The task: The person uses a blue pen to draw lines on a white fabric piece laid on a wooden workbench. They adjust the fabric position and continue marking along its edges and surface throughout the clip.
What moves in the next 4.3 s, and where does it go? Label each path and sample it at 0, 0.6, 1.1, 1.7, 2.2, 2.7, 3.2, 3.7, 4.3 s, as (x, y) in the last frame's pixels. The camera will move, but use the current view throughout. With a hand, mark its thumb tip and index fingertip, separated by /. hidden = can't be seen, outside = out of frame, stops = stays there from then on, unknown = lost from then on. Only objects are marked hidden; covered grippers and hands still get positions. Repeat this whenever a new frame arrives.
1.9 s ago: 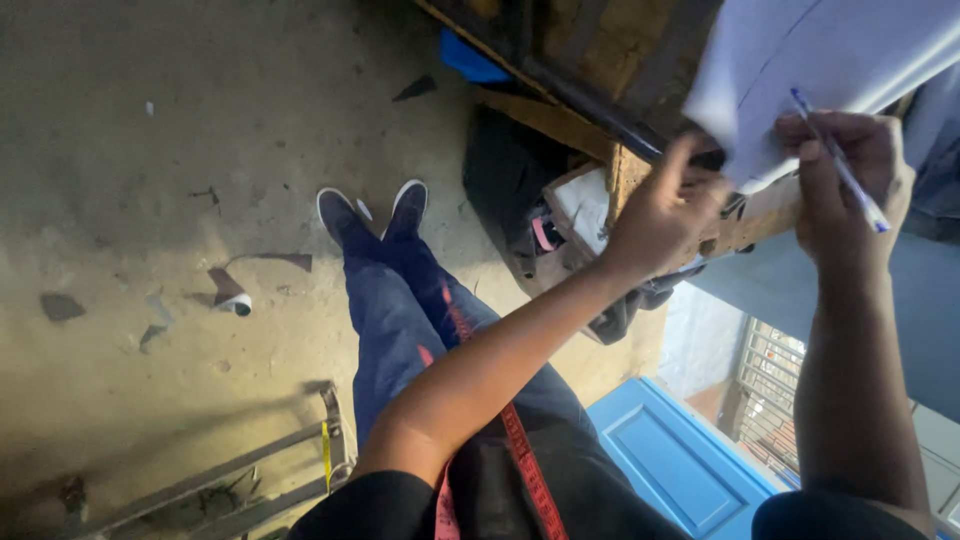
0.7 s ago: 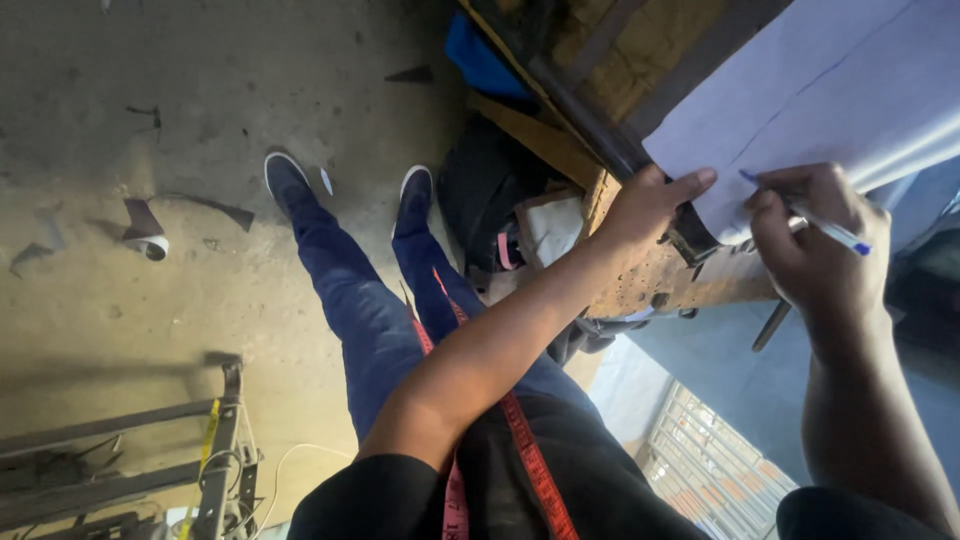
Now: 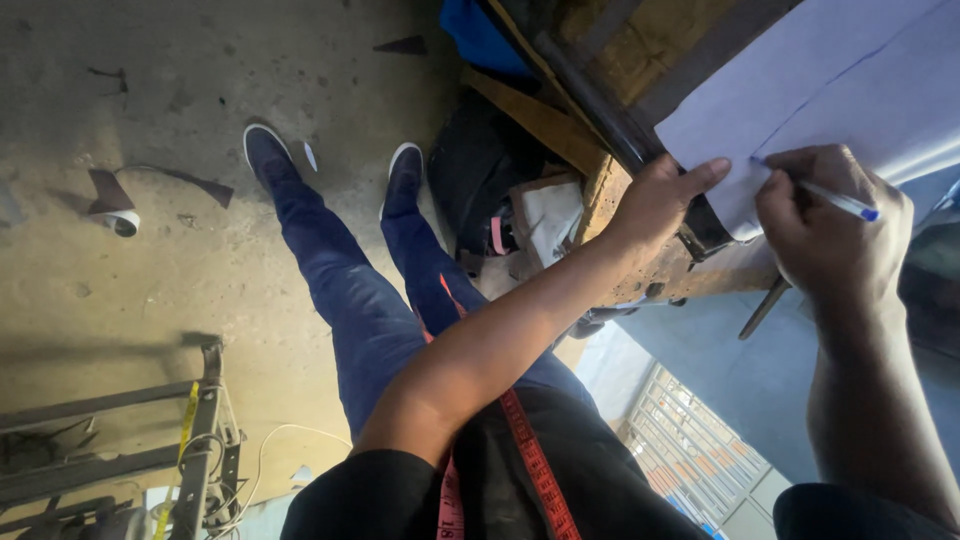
blue ballpoint pen: (814, 187) (806, 196) (802, 203) (801, 201) (808, 182) (809, 178) (809, 176) (816, 179) (824, 184)
right hand: (781, 177)/(780, 167) (777, 186)/(770, 178) (772, 193)/(762, 184) (767, 195)/(761, 189) (770, 184)/(761, 176) (772, 186)/(763, 179) (773, 184)/(763, 172) (777, 193)/(767, 186) (782, 196)/(768, 191)

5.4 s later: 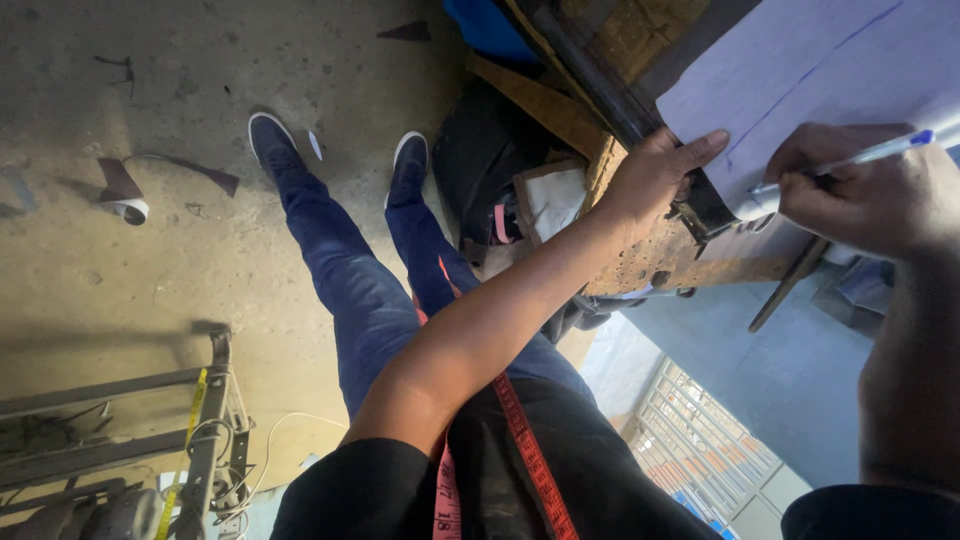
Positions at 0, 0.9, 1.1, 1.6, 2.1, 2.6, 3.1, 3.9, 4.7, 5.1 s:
blue ballpoint pen: (842, 164) (839, 163) (839, 161) (833, 160) (829, 160) (829, 161) (824, 166) (843, 237) outside hidden
white fabric piece: (818, 72) (817, 71) (817, 69) (817, 69) (815, 68) (816, 68) (811, 70) outside stops
left hand: (722, 138)/(723, 134) (724, 137)/(722, 139) (722, 134)/(708, 145) (714, 131)/(714, 134) (715, 132)/(712, 145) (714, 129)/(722, 133) (714, 132)/(718, 137) (597, 130)/(606, 129) outside outside
right hand: (795, 178)/(779, 183) (792, 176)/(778, 174) (791, 175)/(774, 173) (786, 171)/(769, 174) (783, 170)/(768, 169) (784, 170)/(768, 168) (780, 170)/(767, 172) (806, 218)/(791, 202) outside unknown

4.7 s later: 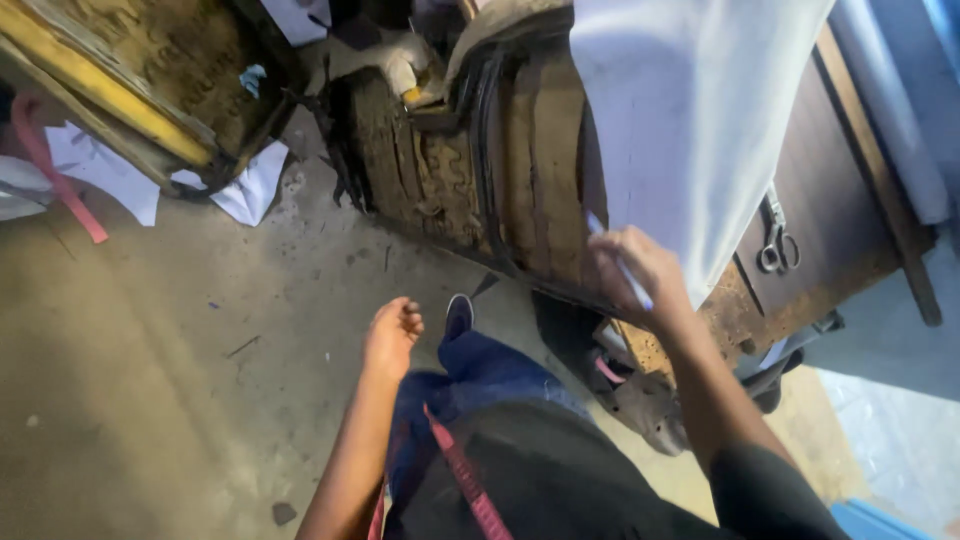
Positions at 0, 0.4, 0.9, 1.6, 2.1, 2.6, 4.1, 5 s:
blue ballpoint pen: (619, 262) (683, 109) (737, 129) (742, 307) (638, 355) (714, 355) outside hidden
white fabric piece: (690, 90) (690, 90) (690, 90) (690, 90) (690, 90) (690, 90) (690, 90) (736, 99)
left hand: (403, 301)/(407, 301) (368, 254)/(375, 254) (420, 73)/(427, 80) (502, 46)/outside (523, 49)/outside (512, 43)/outside outside outside
right hand: (598, 256)/(588, 247) (669, 98)/(658, 86) (732, 116)/(742, 101) (747, 286)/(757, 285) (650, 339)/(663, 340) (723, 339)/(730, 333) outside outside

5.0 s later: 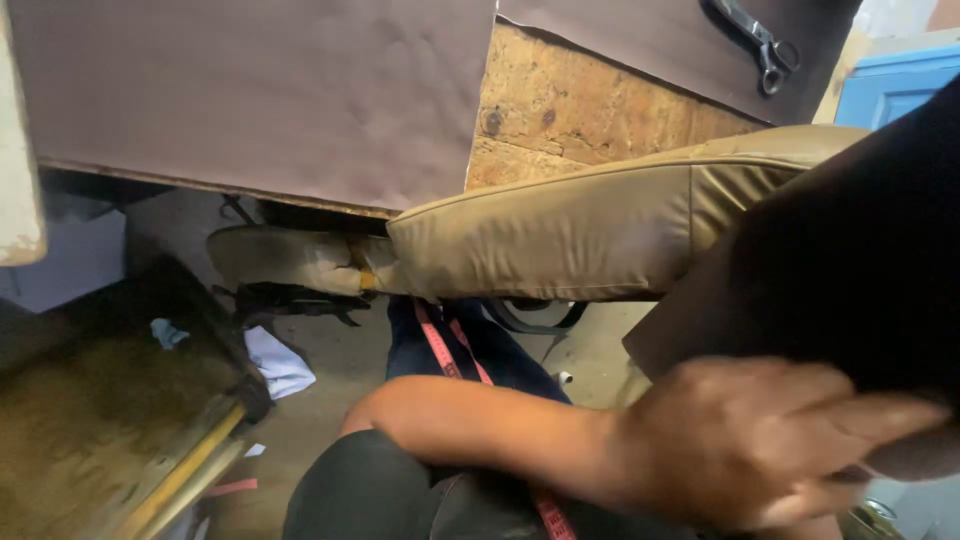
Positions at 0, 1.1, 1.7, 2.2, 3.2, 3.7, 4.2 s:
blue ballpoint pen: hidden (770, 264) (761, 251) (764, 239) (762, 238) (751, 242) (774, 243)
white fabric piece: (833, 278) (746, 191) (737, 189) stops
left hand: (855, 472)/(908, 391) (685, 232)/(709, 179) (681, 229)/(698, 178) stops
right hand: (736, 262)/(736, 243) (752, 250)/(733, 218) (749, 217)/(752, 202) (752, 209)/(748, 194) (749, 209)/(746, 193) (743, 209)/(742, 194) (746, 212)/(747, 201)

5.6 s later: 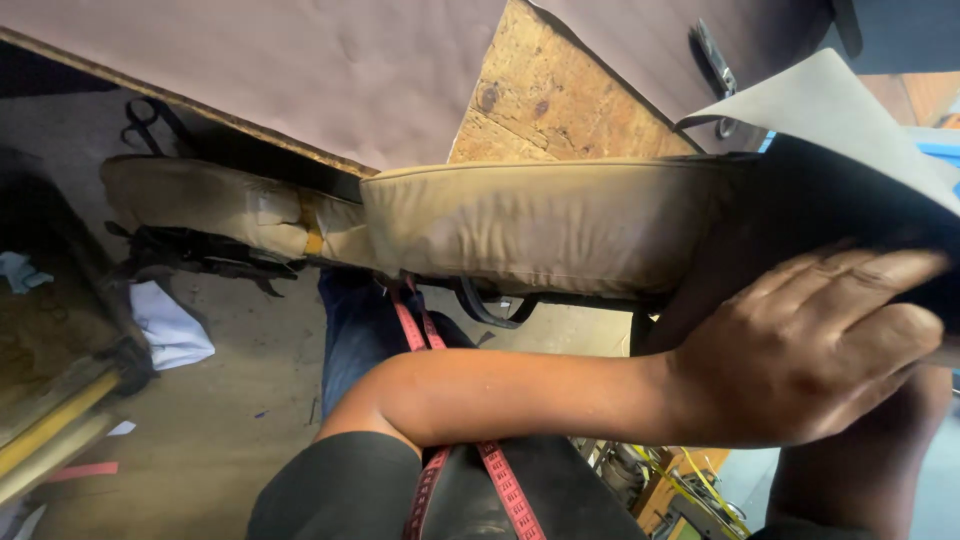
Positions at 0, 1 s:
white fabric piece: (818, 202) (737, 214)
left hand: (918, 351)/(925, 331) (697, 249)/(727, 204)

